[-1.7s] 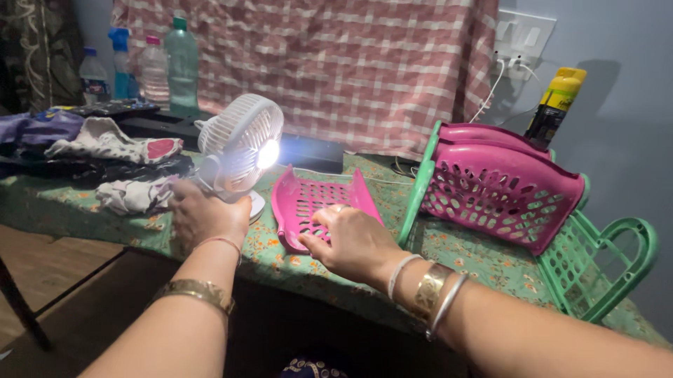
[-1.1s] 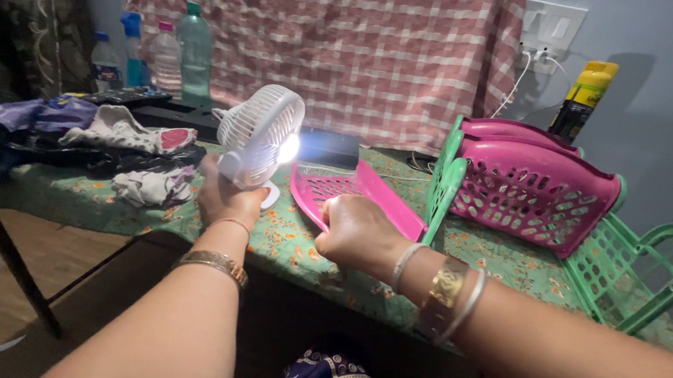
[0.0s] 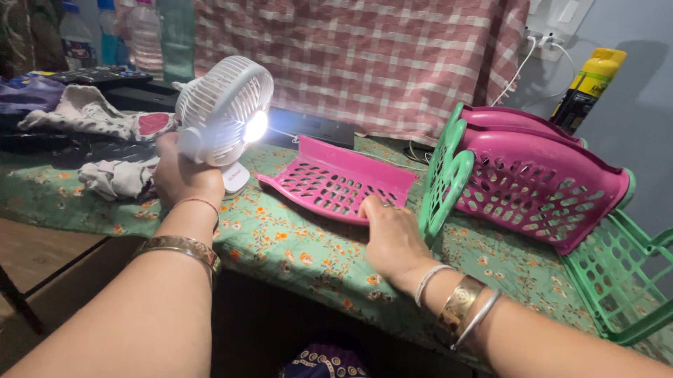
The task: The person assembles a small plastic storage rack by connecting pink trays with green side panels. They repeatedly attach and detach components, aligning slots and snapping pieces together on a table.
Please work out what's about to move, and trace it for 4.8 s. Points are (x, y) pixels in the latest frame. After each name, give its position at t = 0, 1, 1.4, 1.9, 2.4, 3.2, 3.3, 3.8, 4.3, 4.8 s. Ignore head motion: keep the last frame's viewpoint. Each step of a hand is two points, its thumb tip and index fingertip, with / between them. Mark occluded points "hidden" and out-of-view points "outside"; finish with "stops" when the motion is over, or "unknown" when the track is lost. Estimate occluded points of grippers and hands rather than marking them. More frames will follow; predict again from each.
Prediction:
pink perforated tray: (339, 187) (382, 187) stops
pink perforated tray: (538, 191) (538, 191) (538, 191) (558, 196) (545, 203) (535, 208) stops
green and pink plastic rack: (538, 197) (538, 197) (538, 197) (558, 212) (541, 214) (532, 219) stops
left hand: (215, 142)/(184, 140) (295, 173)/(252, 165) (508, 157)/(491, 168) (514, 180)/(495, 167) (464, 181)/(449, 159) (452, 180)/(444, 156) (447, 181)/(445, 160) (446, 178)/(452, 157) (437, 184)/(455, 157) (443, 179)/(447, 162)
right hand: (377, 231)/(363, 214) (511, 163)/(497, 143) (542, 199)/(535, 182) (497, 171)/(515, 137) (473, 177)/(497, 136) (471, 180)/(488, 143) (470, 177)/(489, 141) (471, 177)/(488, 140) (474, 178)/(486, 144) (476, 170)/(485, 143)

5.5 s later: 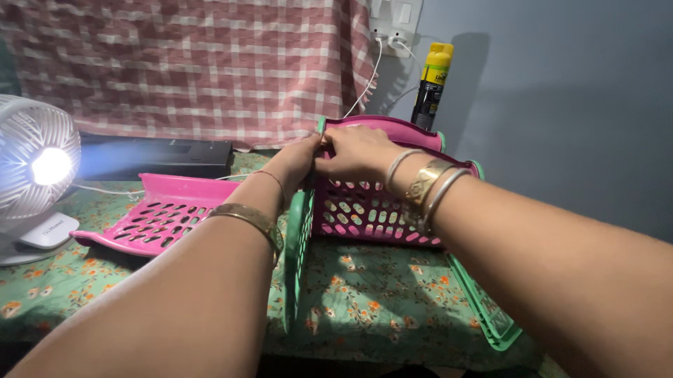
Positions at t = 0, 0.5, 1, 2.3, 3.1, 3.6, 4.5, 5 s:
pink perforated tray: (389, 195) (390, 196) (393, 196) (392, 190) (397, 195) (401, 189) stops
green and pink plastic rack: (389, 204) (390, 204) (394, 204) (393, 200) (399, 208) (403, 201) stops
left hand: (315, 138)/(330, 149) (316, 151)/(321, 141) (311, 161)/(319, 139) (307, 223)/(316, 229) (286, 175)/(325, 195) (305, 209)/(319, 243) (308, 214)/(309, 225) (304, 219)/(309, 230)
right hand: (315, 167)/(330, 154) (313, 165)/(331, 151) (313, 165)/(333, 154) (332, 238)/(336, 220) (325, 247)/(336, 204) (328, 236)/(356, 194) (335, 236)/(336, 213) (330, 234)/(327, 201)

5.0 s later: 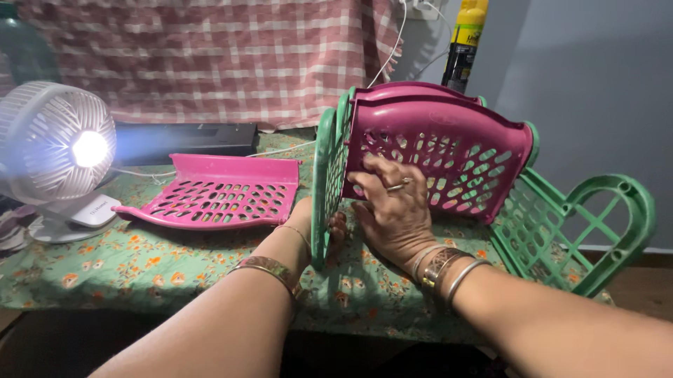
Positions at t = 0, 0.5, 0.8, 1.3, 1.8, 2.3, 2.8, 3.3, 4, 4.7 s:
pink perforated tray: (436, 158) (437, 152) (433, 154) (438, 153) (441, 147) (445, 154) (429, 164) (432, 163) (415, 154) (404, 145)
green and pink plastic rack: (437, 170) (440, 164) (436, 166) (439, 165) (443, 160) (445, 159) (426, 174) (429, 173) (409, 165) (401, 158)
left hand: (329, 196)/(334, 207) (329, 196)/(337, 206) (328, 195)/(332, 208) (324, 192)/(330, 200) (326, 188)/(334, 203) (326, 182)/(336, 203) (309, 170)/(332, 193) (334, 156)/(344, 140) (420, 170)/(423, 148) (450, 188)/(388, 185)
right hand: (357, 209)/(353, 175) (362, 181)/(350, 127) (363, 195)/(340, 174) (352, 186)/(341, 178) (357, 199)/(339, 175) (368, 224)/(349, 182) (419, 186)/(405, 150) (528, 173)/(518, 164) (495, 160)/(504, 174) (516, 163)/(486, 168)

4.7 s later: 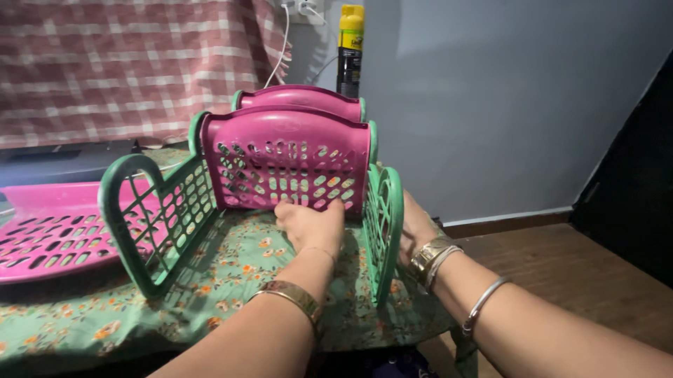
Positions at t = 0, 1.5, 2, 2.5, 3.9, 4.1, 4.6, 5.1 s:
pink perforated tray: (288, 163) (320, 143) (297, 177) (333, 164) (316, 165) (318, 166) (322, 165) (316, 172)
green and pink plastic rack: (284, 176) (308, 155) (290, 192) (320, 181) (315, 179) (315, 180) (318, 179) (312, 192)
left hand: (336, 200)/(279, 203) (358, 168)/(321, 186) (345, 207)/(321, 216) (330, 190)/(346, 210) (386, 210)/(393, 155) (381, 214)/(392, 156) (359, 226)/(385, 157) (367, 188)/(397, 127)
right hand: (383, 172)/(361, 179) (381, 195)/(377, 205) (382, 190)/(358, 201) (384, 193)/(363, 214) (411, 195)/(386, 207) (406, 195)/(379, 208) (414, 202)/(384, 215) (400, 163)/(408, 152)

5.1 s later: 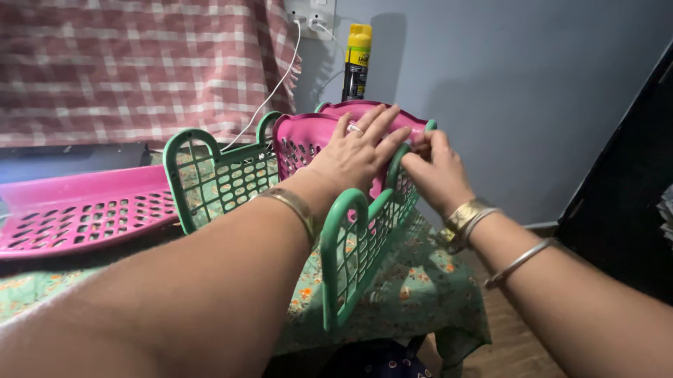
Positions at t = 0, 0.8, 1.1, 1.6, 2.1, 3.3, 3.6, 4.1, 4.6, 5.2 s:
pink perforated tray: (331, 160) (325, 155) (315, 162) (319, 154) (327, 156) (309, 154) (316, 157) (333, 166) (329, 163) (316, 168)
green and pink plastic rack: (326, 178) (319, 173) (318, 173) (315, 171) (320, 171) (327, 167) (317, 169) (328, 174) (325, 170) (315, 169)
left hand: (377, 176)/(408, 121) (370, 196)/(383, 145) (366, 209)/(379, 134) (364, 183)/(365, 121) (353, 232)/(313, 184) (353, 227)/(303, 183) (370, 219)/(302, 174) (270, 122)/(228, 83) (220, 118)/(214, 127) (203, 151)/(201, 136)
right hand: (408, 154)/(414, 145) (389, 155)/(390, 160) (402, 153)/(406, 149) (410, 170)/(420, 163) (387, 216)/(384, 229) (402, 211)/(391, 230) (398, 210)/(388, 232) (414, 208)/(401, 206) (398, 187)/(386, 191) (347, 163)/(348, 122)

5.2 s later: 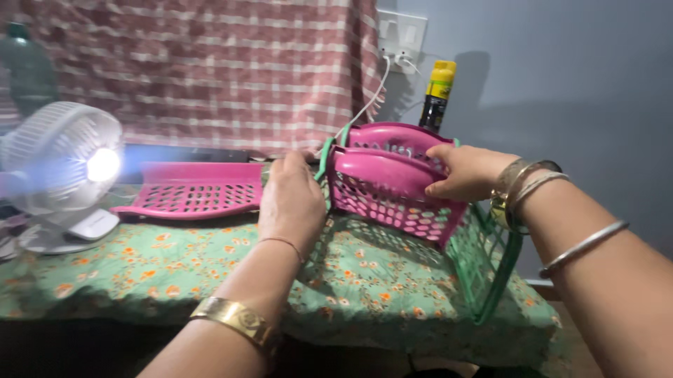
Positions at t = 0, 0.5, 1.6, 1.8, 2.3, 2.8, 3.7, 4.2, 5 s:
pink perforated tray: (195, 193) (195, 193) (195, 193) (195, 193) (195, 193) (195, 193) (206, 225) (198, 237) (191, 232)
pink perforated tray: (394, 193) (389, 192) (211, 172) (204, 174) (196, 183) (197, 185) (211, 196) (194, 208) (196, 207)
green and pink plastic rack: (394, 194) (406, 189) stops
left hand: (307, 169)/(307, 156) (301, 174)/(310, 160) (185, 217)/(195, 224) (196, 234)/(191, 232) (195, 246)/(185, 239) (192, 244)/(174, 236) (206, 232)/(170, 235) (174, 228)/(164, 243) (231, 207)/(219, 209)
right hand: (428, 192)/(431, 154) (431, 221)/(426, 209) (268, 149)/(241, 145) (234, 168)/(224, 166) (235, 201)/(228, 196) (258, 205)/(252, 197) (263, 220)/(244, 215) (250, 218)/(229, 212) (328, 155)/(323, 141)

